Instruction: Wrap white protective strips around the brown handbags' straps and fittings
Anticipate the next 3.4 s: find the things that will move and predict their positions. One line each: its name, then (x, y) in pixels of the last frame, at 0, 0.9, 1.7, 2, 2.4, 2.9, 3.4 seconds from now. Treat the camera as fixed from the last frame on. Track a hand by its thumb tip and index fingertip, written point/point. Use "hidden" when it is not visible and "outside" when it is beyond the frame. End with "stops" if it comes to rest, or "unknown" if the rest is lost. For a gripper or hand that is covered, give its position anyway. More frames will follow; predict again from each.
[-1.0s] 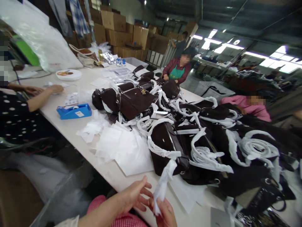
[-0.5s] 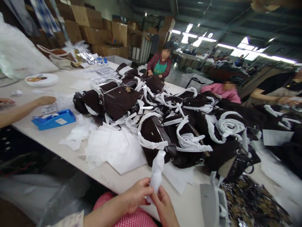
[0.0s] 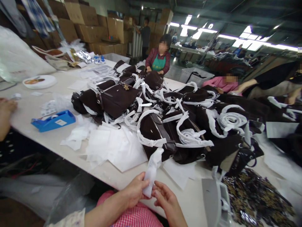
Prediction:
white protective strap wrap: (152, 172) (155, 170) (155, 172) (154, 171) (155, 171) (151, 167) (150, 164)
left hand: (154, 181)/(153, 178) (155, 180)/(153, 179) (155, 192)/(155, 185) (149, 197)/(154, 182) (151, 202)/(158, 182) (146, 193)/(143, 166) unknown
right hand: (154, 190)/(152, 183) (155, 192)/(154, 201) (162, 193)/(160, 201) (160, 191)/(161, 200) (149, 186)/(147, 187) (143, 185)/(141, 181) (145, 180)/(141, 177)

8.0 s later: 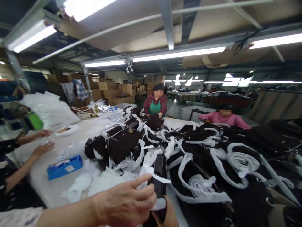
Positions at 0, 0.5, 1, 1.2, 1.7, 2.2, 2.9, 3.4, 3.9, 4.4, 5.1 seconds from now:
brown handbag with white-wrapped handles: (158, 186) (150, 190) (149, 195) (149, 196) (152, 194) (151, 193) (150, 197) (151, 196) (154, 194) (155, 194) (160, 197)
left hand: (150, 212)/(158, 223) (137, 221)/(143, 212) (128, 197)/(133, 192) (131, 199)/(133, 192) (138, 198)/(142, 201) outside (147, 199)/(156, 197) (136, 218)/outside (148, 223)/outside outside outside
right hand: (157, 208)/(163, 199) (155, 222)/(163, 189) (147, 198)/(147, 202) (151, 191)/(151, 197) (154, 189)/(156, 197) (145, 214)/(137, 219) outside outside unknown

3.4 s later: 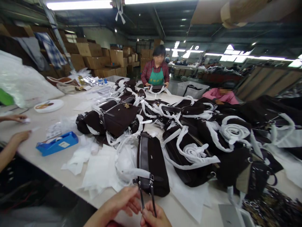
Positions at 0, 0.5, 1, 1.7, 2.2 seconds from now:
brown handbag with white-wrapped handles: (152, 164) (155, 162) (156, 162) (161, 164) (160, 162)
left hand: (140, 183)/(141, 195) (151, 184)/(155, 191) (155, 188)/(156, 189) (161, 189)/(164, 190) (157, 183)/(158, 183)

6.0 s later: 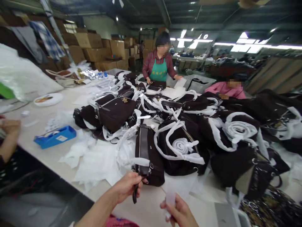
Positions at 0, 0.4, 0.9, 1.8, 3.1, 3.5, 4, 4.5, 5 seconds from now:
brown handbag with white-wrapped handles: (149, 155) (143, 156) (141, 158) (140, 160) (143, 159) (147, 157) (148, 157) (149, 161) (149, 158)
small white protective strip: hidden (156, 189) (152, 200) (151, 203) (165, 220) outside outside (161, 220) (175, 210)
left hand: (145, 177)/(144, 181) (142, 182)/(143, 186) (140, 187)/(141, 188) (134, 189)/(133, 189) (147, 197)/(145, 192) (150, 195)/(150, 190) (150, 197)/(151, 193) (152, 207)/(156, 210) (159, 202)/(161, 211)

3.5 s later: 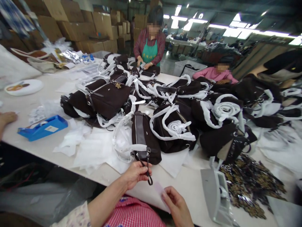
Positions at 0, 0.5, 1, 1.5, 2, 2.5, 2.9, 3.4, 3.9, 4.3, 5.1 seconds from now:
small white protective strip: (160, 191) (154, 194) (161, 186) (172, 176) (169, 172) (171, 174) (170, 174) (169, 177) (165, 177) (167, 181) (160, 192)
left hand: (150, 169)/(150, 165) (150, 170)/(151, 167) (153, 177)/(157, 178) (158, 173)/(160, 180) (160, 166)/(160, 172) (159, 166)/(159, 171) (160, 168)/(160, 172) (160, 172)/(160, 175) (155, 176)/(166, 170) (152, 178)/(168, 168) (146, 168)/(152, 170)
right hand: (163, 192)/(164, 199) (158, 194)/(154, 178) (165, 191)/(158, 180) (171, 186)/(173, 172) (172, 175)/(172, 182) (173, 175)/(171, 180) (174, 176)/(171, 182) (173, 178)/(171, 185) (168, 180)/(165, 181) (162, 180)/(162, 180) (154, 186)/(156, 194)

